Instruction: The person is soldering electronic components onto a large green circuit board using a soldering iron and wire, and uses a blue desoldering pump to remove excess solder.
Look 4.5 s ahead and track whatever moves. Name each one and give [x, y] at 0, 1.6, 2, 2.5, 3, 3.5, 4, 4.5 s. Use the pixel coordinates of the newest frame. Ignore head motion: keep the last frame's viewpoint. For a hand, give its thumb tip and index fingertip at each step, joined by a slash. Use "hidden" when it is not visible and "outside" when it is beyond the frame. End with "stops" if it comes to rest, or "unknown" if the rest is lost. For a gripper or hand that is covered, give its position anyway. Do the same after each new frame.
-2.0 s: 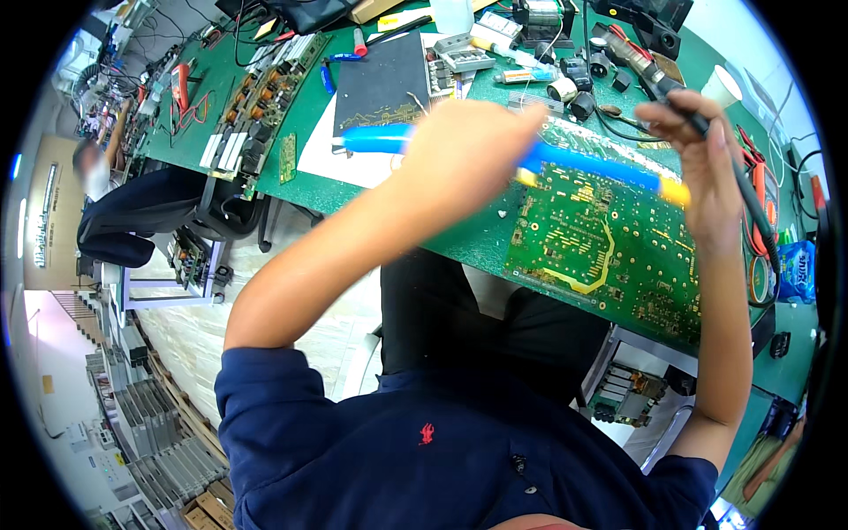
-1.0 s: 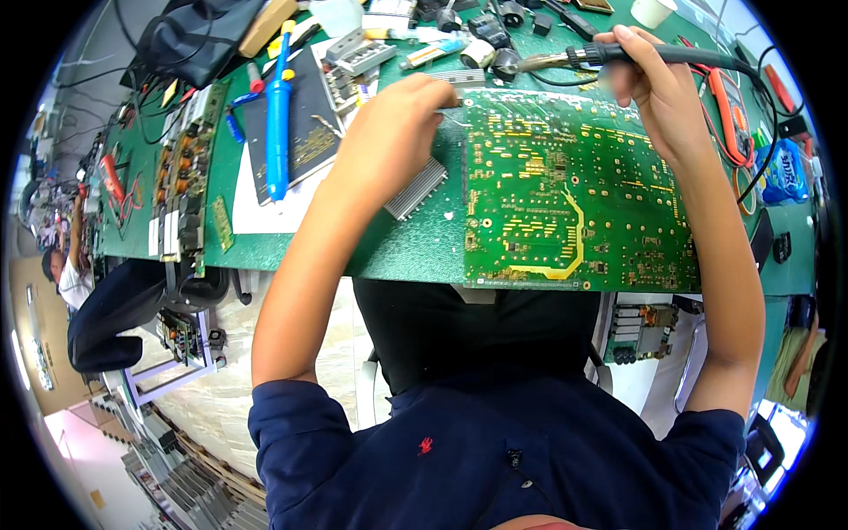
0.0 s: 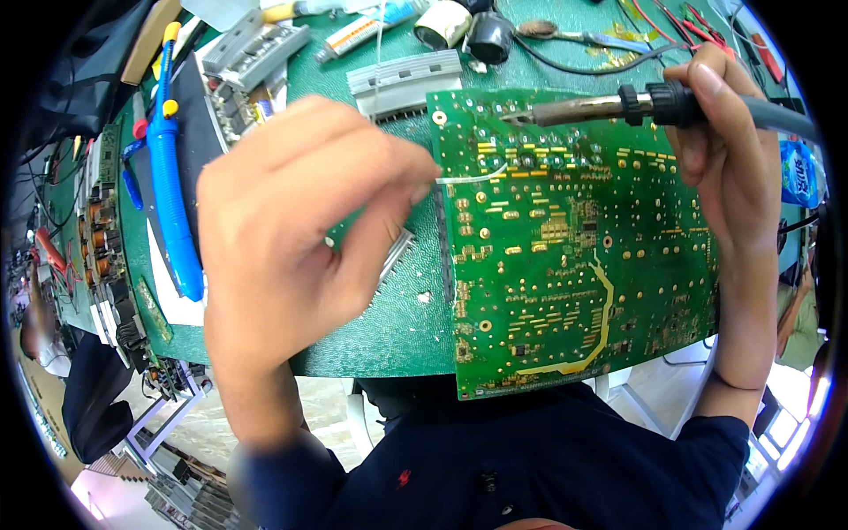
blue desoldering pump: [163, 148] [163, 148] [163, 148] [163, 148] [163, 148] [163, 148] [183, 138] hidden
soldering iron: [669, 103] [649, 108] [645, 97] [641, 93] [641, 100] [637, 114] [624, 91] [609, 82]
solder wire: [443, 180] [429, 175] [434, 175] [439, 164] [441, 160] [361, 178] stops
left hand: [378, 193]/[398, 172] [378, 190]/[398, 175] [388, 190]/[408, 174] [407, 171]/[426, 165] [417, 171]/[439, 161] [346, 161]/[349, 142] [191, 103]/[152, 130] unknown
right hand: [700, 60]/[670, 77] [671, 61]/[679, 99] [658, 43]/[675, 97] [657, 33]/[683, 88] [663, 41]/[681, 95] [667, 58]/[686, 110] [626, 39]/[643, 87] [618, 39]/[621, 77]

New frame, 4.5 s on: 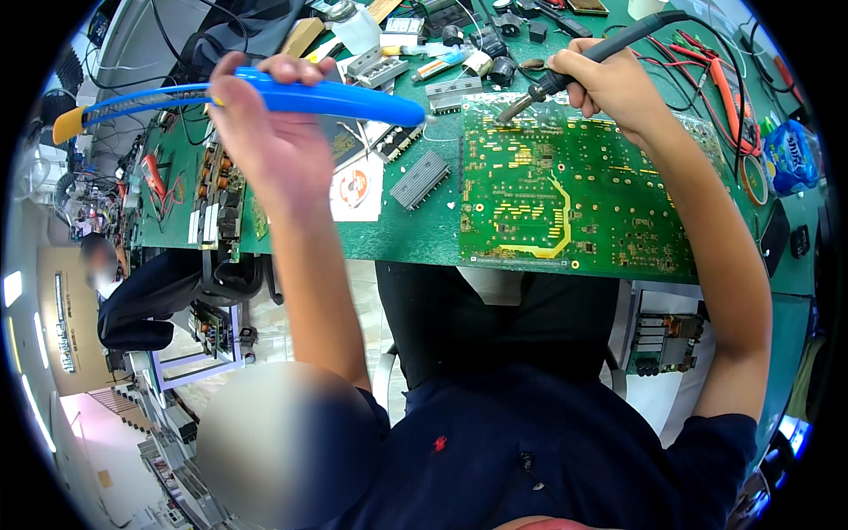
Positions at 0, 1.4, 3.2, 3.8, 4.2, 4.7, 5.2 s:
blue desoldering pump: [272, 93] [334, 177] [485, 148] [499, 149] [381, 146] [296, 124] [295, 121]
soldering iron: [554, 82] [607, 31] [539, 36] [536, 36] outside outside [595, 9]
left hand: [214, 89]/[241, 59] [276, 250]/[310, 151] [524, 146]/[523, 125] [561, 152]/[576, 127] [397, 158]/[383, 123] [321, 108]/[295, 112] [356, 99]/[354, 74]
right hand: [551, 56]/[563, 79] [606, 6]/[608, 26] [691, 28]/[550, 46] [664, 52]/[549, 58] [614, 1]/outside outside [648, 5]/[599, 2]

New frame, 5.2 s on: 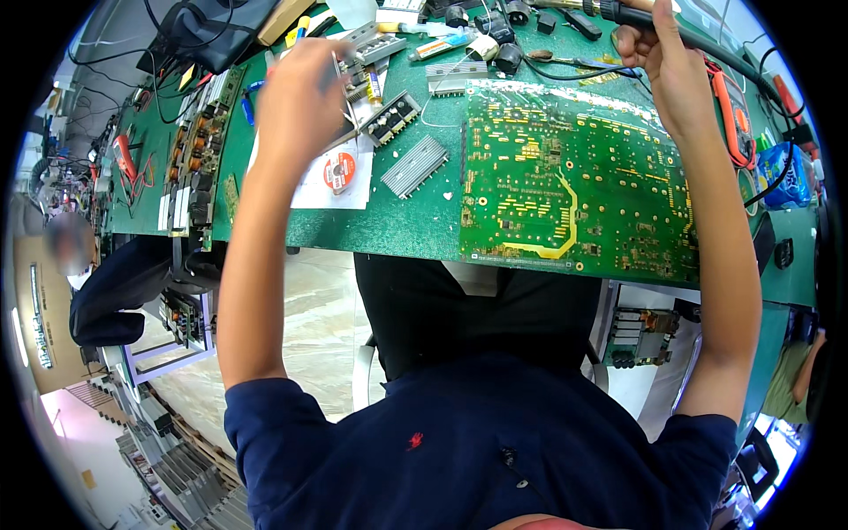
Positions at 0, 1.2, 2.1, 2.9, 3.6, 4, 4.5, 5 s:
soldering iron: [615, 11] [600, 69] [588, 77] [593, 78] [590, 80] [589, 81] [593, 80] [619, 92]
solder wire: [425, 122] [480, 110] [461, 115] [465, 118] [477, 120] [480, 119] stops
left hand: [348, 76]/[349, 48] [461, 113]/[469, 100] [437, 116]/[448, 106] [445, 121]/[454, 110] [463, 124]/[472, 114] [464, 122]/[473, 111] stops
right hand: [671, 16]/[620, 4] [608, 28]/[606, 55] [587, 42]/[611, 69] [592, 50]/[612, 69] [593, 52]/[614, 75] [594, 48]/[609, 72] [598, 49]/[613, 73] [637, 73]/[644, 94]

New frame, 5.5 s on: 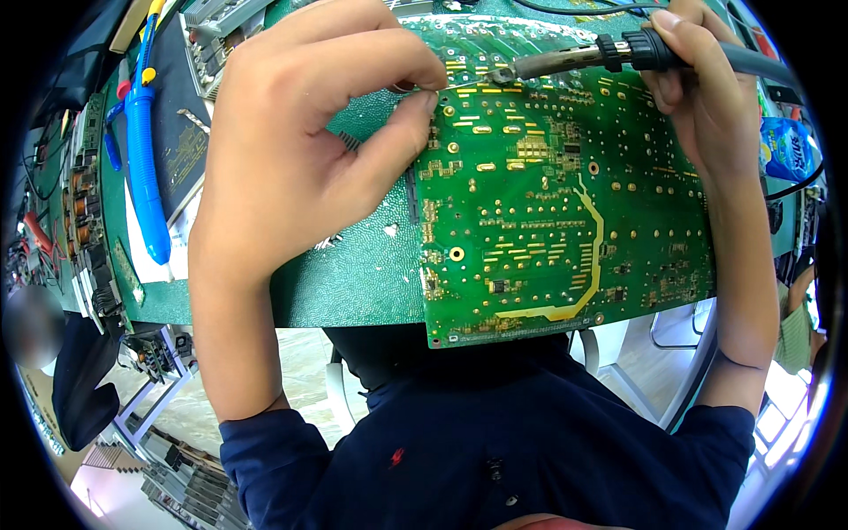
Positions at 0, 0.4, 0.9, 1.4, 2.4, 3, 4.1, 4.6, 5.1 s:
blue desoldering pump: [139, 118] [139, 118] [139, 118] [139, 118] [122, 115] [77, 455] [122, 432] [100, 467] [111, 301]
soldering iron: [647, 50] [645, 48] [644, 49] [646, 53] [612, 24] [600, 25] outside hidden hidden
solder wire: [444, 89] [443, 87] [445, 85] [452, 85] hidden hidden [318, 75] stops
left hand: [413, 92]/[430, 79] [409, 92]/[431, 76] [416, 93]/[438, 77] [430, 92]/[457, 78] [146, 74]/[134, 100] unknown
right hand: [661, 13]/[684, 54] [656, 7]/[683, 44] [658, 8]/[685, 49] [664, 14]/[694, 58] outside/[636, 28] outside/[622, 27] unknown

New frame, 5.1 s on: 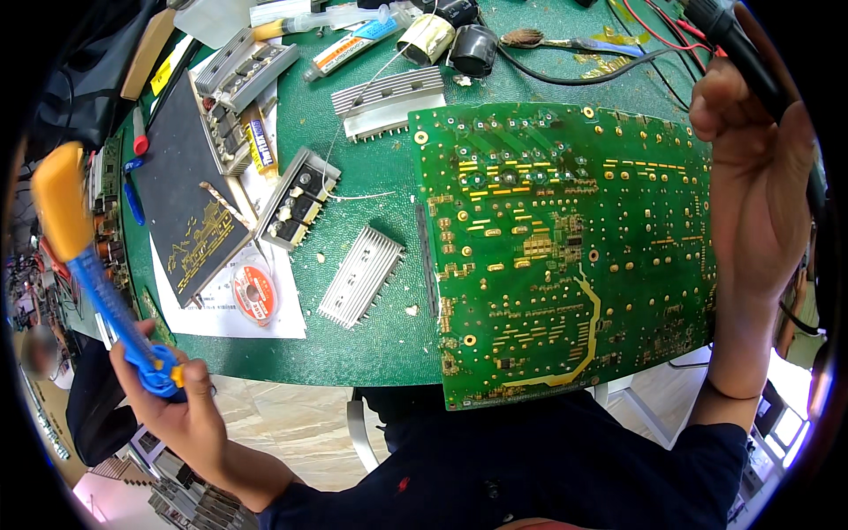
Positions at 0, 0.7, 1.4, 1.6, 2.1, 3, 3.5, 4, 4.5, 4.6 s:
blue desoldering pump: [152, 360] [410, 365] [467, 299] [469, 298] [490, 249] [184, 203] [151, 164] stops
soldering iron: [713, 19] [699, 58] [689, 146] [702, 149] [700, 103] hidden [661, 25] [627, 36] [658, 20] [664, 45]
solder wire: [344, 197] [344, 197] [344, 197] [344, 197] [344, 197] [344, 197] [344, 197] [307, 120] [431, 135] [440, 133]
left hand: [188, 352]/[143, 321] [427, 369]/[398, 303] [563, 285]/[555, 270] [568, 281]/[564, 261] [555, 254]/[577, 212] [199, 212]/[154, 194] [258, 140]/[260, 86] [281, 130]/[291, 117] [410, 143]/[401, 134] [423, 147]/[411, 139]

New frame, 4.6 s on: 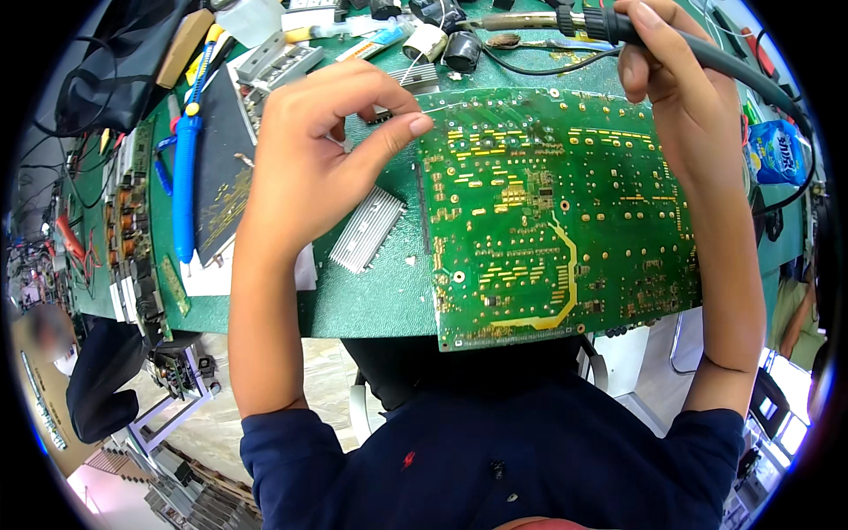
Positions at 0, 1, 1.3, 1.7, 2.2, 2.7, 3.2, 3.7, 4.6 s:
soldering iron: [603, 25] [609, 95] [610, 97] [605, 93] [642, 59] [608, 63] [608, 84] [613, 96] [608, 91]
solder wire: [429, 111] [457, 156] [464, 151] [462, 157] [437, 135] [452, 143] [463, 154] [462, 159] [468, 152]
left hand: [415, 120]/[405, 113] [428, 158]/[434, 143] [428, 158]/[445, 139] [421, 171]/[444, 151] [419, 151]/[430, 129] [428, 156]/[440, 144] [430, 165]/[446, 147] [427, 169]/[447, 152] [434, 162]/[453, 152]
right hand: [635, 4]/[623, 16] [637, 56]/[633, 76] [629, 56]/[631, 80] [625, 55]/[630, 77] [657, 26]/[659, 53] [622, 8]/[628, 37] [620, 38]/[633, 68] [630, 58]/[646, 87] [621, 51]/[641, 81]

